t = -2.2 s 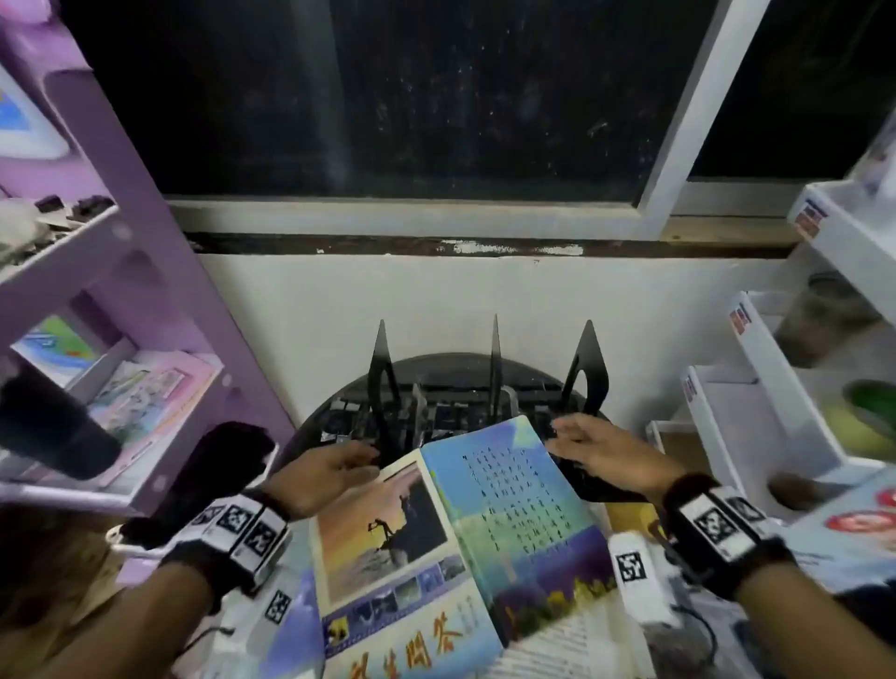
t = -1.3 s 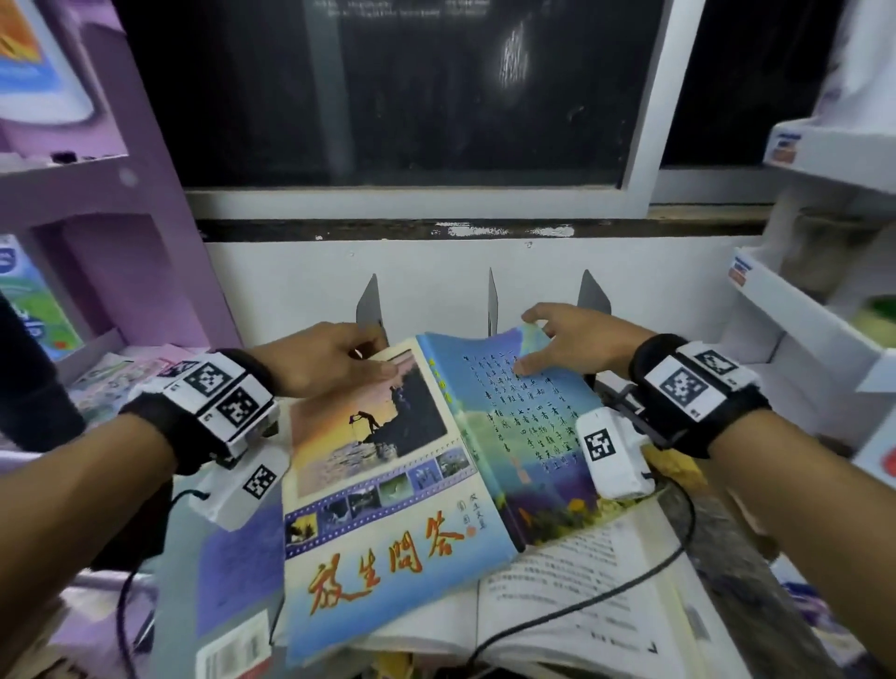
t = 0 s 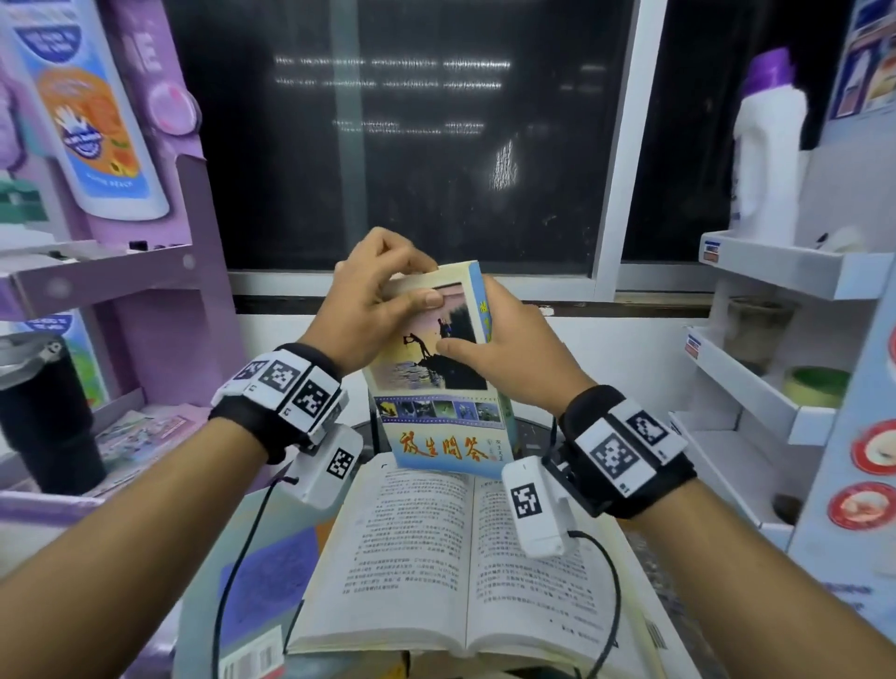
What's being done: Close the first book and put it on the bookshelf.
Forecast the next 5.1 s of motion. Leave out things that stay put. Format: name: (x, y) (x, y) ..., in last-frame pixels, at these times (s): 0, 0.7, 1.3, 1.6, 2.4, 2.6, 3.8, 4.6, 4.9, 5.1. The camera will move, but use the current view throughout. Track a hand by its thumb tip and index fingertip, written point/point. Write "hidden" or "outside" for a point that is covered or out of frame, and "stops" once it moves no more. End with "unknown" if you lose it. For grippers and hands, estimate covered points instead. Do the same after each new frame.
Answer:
thin blue paperback with sunset cover: (437, 371) (426, 355) (410, 361) (414, 354) (392, 331) (383, 349) (338, 358) (328, 357) (350, 386) (350, 386)
left hand: (442, 291)/(439, 274) (389, 295)/(401, 292) (403, 293)/(410, 287) (410, 288)/(418, 290) (380, 349)/(383, 348) (378, 353)/(382, 346) (368, 358)/(379, 348) (364, 374)/(368, 371) (363, 389)/(364, 393) (383, 413)/(387, 413)
right hand: (435, 338)/(449, 294) (445, 303)/(461, 271) (431, 325)/(434, 274) (447, 303)/(440, 268) (432, 316)/(427, 301) (423, 335)/(420, 323) (364, 396)/(376, 350) (359, 400)/(385, 349) (398, 412)/(412, 379) (442, 434)/(453, 409)

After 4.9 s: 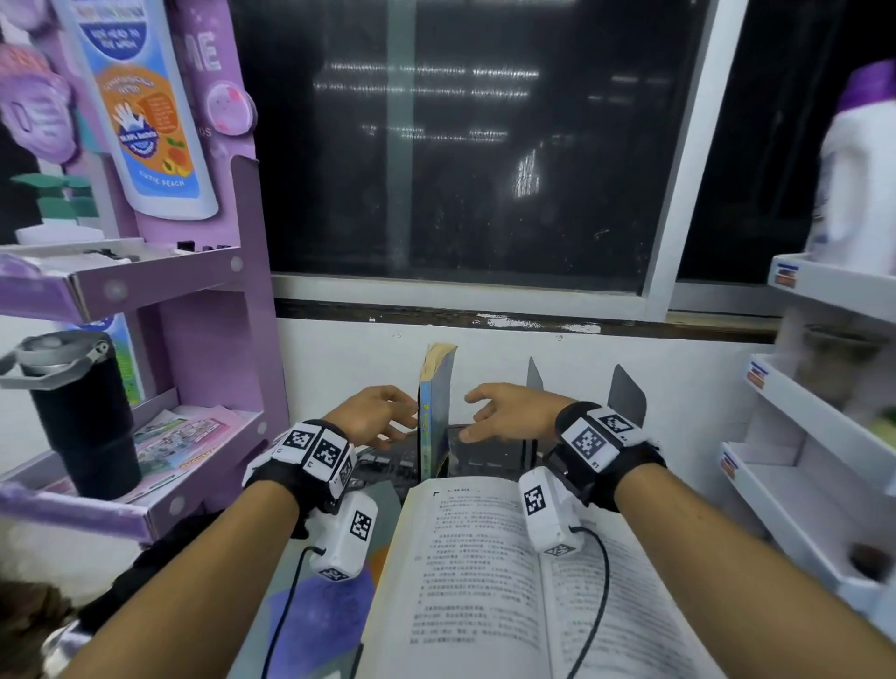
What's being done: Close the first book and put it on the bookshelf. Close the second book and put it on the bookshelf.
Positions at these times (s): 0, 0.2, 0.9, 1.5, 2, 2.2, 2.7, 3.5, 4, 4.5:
pale yellow paperback: (532, 585) (532, 585) (522, 581) (522, 505) (517, 437) (517, 437) (512, 429) (494, 418) (481, 417) (484, 414)
left hand: (416, 408)/(416, 412) (439, 436)/(442, 436) (465, 500)/(453, 492) (453, 423)/(455, 409) (458, 372)/(450, 343) (452, 373)/(425, 334) (465, 351)/(450, 331) (528, 313)/(528, 325) (493, 341)/(482, 326) (461, 353)/(467, 324)
right hand: (457, 436)/(466, 400) (506, 464)/(510, 435) (583, 526)/(603, 516) (587, 447)/(593, 432) (594, 385)/(604, 371) (621, 376)/(634, 363) (599, 350)/(614, 337) (497, 362)/(527, 318) (482, 409)/(504, 336) (524, 362)/(558, 306)

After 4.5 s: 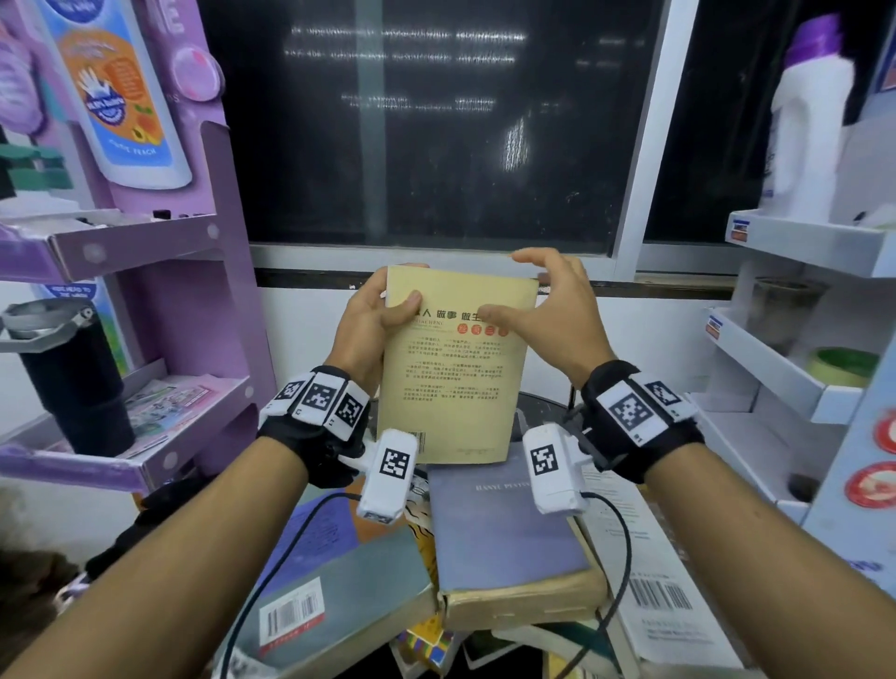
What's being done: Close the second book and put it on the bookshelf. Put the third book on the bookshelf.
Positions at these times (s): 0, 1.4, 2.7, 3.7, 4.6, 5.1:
pale yellow paperback: (455, 367) (452, 329) (394, 349) (391, 351) (395, 359) (374, 391)
left hand: (421, 301)/(427, 274) (410, 315)/(409, 305) (400, 325)/(405, 314) (402, 325)/(406, 314) (399, 330)/(399, 321) (355, 361)/(352, 357)
right hand: (479, 307)/(510, 255) (480, 290)/(477, 268) (410, 340)/(419, 313) (398, 369)/(414, 325) (399, 366)/(425, 322) (373, 386)/(408, 348)

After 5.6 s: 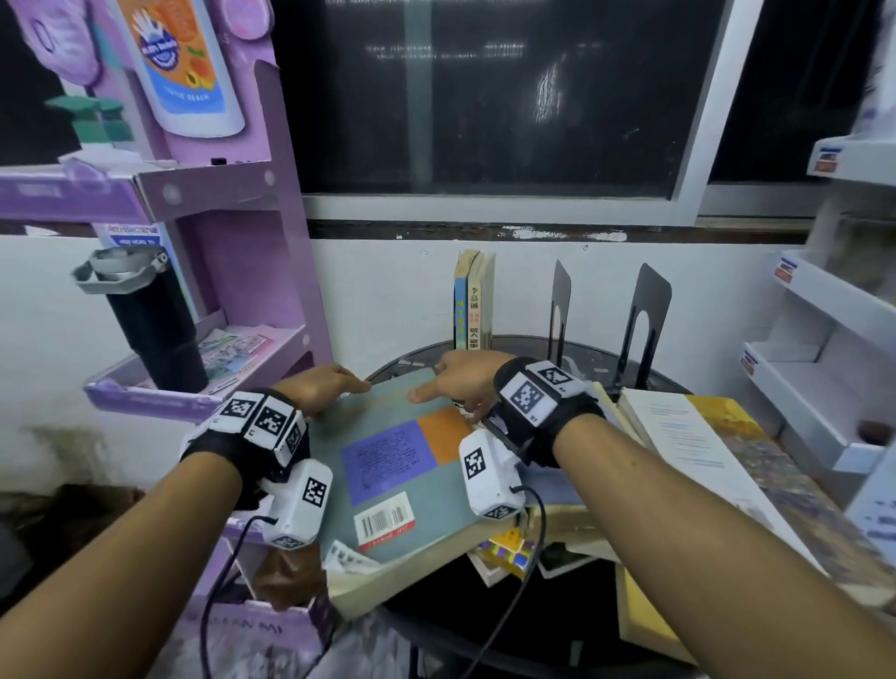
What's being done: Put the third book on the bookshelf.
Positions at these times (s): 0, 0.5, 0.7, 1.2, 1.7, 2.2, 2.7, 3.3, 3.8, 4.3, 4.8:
thick gray-green book with purple and orange squares: (399, 469) (396, 474) (395, 473) (382, 439) (386, 394) (402, 343) (437, 296) (529, 279) (576, 259) (552, 263) (521, 288)
left hand: (368, 385)/(357, 386) (357, 414)/(344, 437) (354, 417)/(342, 433) (348, 377)/(338, 389) (344, 313)/(344, 316) (359, 275)/(337, 224) (383, 212)/(378, 151) (481, 200)/(467, 170) (496, 254)/(476, 236) (494, 262)/(479, 248) (482, 271)/(475, 258)
right hand: (405, 396)/(438, 378) (413, 427)/(439, 413) (417, 432)/(445, 412) (408, 413)/(431, 385) (413, 349)/(437, 313) (438, 292)/(472, 242) (485, 255)/(478, 183) (556, 224)/(567, 158) (595, 198)/(619, 147) (569, 212)/(576, 189) (523, 247)/(533, 229)

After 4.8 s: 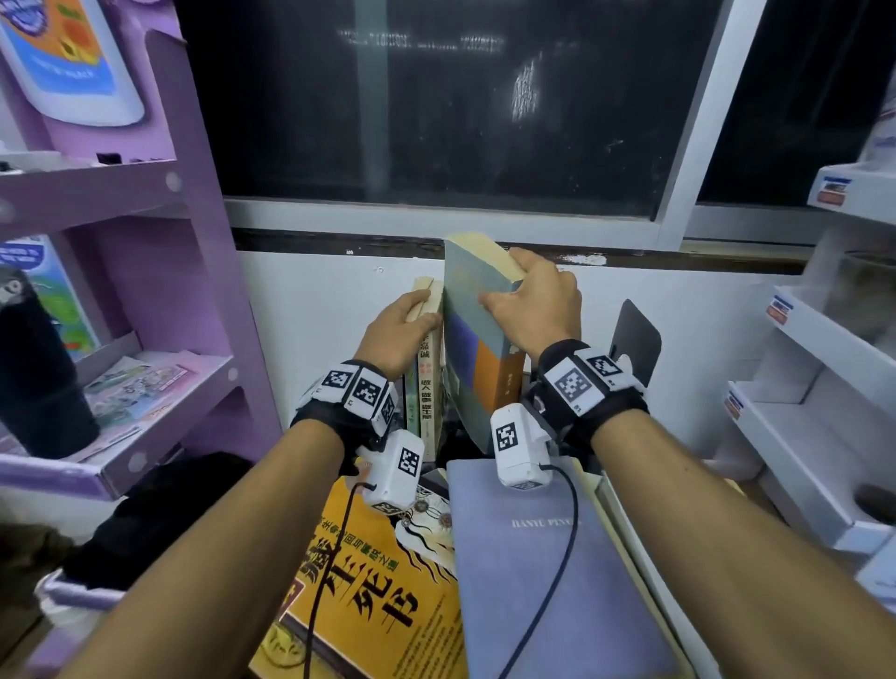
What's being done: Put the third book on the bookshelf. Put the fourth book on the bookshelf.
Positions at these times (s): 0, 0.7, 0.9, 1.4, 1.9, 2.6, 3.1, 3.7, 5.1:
thick gray-green book with purple and orange squares: (483, 343) (458, 362) (454, 365) (446, 366) (443, 370) (444, 368) (457, 321) stops
thick lavender dictionary: (560, 571) (560, 571) (560, 571) (560, 571) (560, 571) (560, 571) (560, 571) (560, 571) (540, 554)
left hand: (438, 313)/(431, 292) (437, 311)/(431, 291) (438, 307)/(432, 290) (425, 298)/(432, 292) (425, 301)/(428, 293) (418, 304)/(427, 295) (409, 325)/(399, 316) (472, 439)/(456, 452) (489, 471)/(466, 468)
right hand: (487, 289)/(499, 265) (461, 306)/(475, 292) (447, 308)/(462, 288) (427, 355)/(463, 277) (419, 362)/(457, 279) (436, 356)/(460, 284) (477, 397)/(492, 356) (520, 468)/(543, 436) (551, 496)/(547, 433)

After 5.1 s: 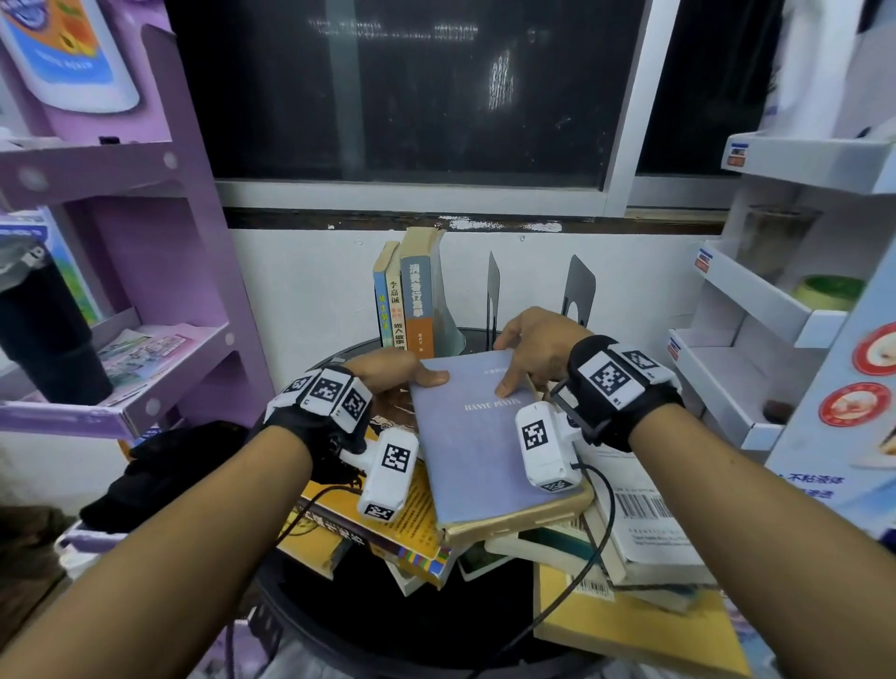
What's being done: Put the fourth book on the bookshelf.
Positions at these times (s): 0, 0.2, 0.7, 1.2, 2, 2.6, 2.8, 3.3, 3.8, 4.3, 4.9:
thick lavender dictionary: (493, 441) (483, 416) (447, 369) (439, 375) (435, 384) (426, 391) (427, 395) (439, 393) (443, 385) (441, 379) (449, 374)
left hand: (451, 381)/(435, 387) (442, 355)/(431, 360) (417, 313)/(416, 281) (439, 322)/(429, 273) (447, 286)/(461, 295) (438, 283)/(432, 305) (428, 277)/(412, 300) (421, 264)/(408, 286) (421, 275)/(434, 281) (413, 274)/(427, 271) (415, 260)/(434, 266)
right hand: (499, 395)/(499, 354) (490, 375)/(491, 328) (469, 322)/(479, 269) (468, 338)/(473, 281) (466, 329)/(461, 269) (448, 323)/(442, 310) (443, 304)/(426, 308) (432, 356)/(424, 297) (451, 341)/(446, 280) (430, 338)/(445, 285) (449, 323)/(453, 294)

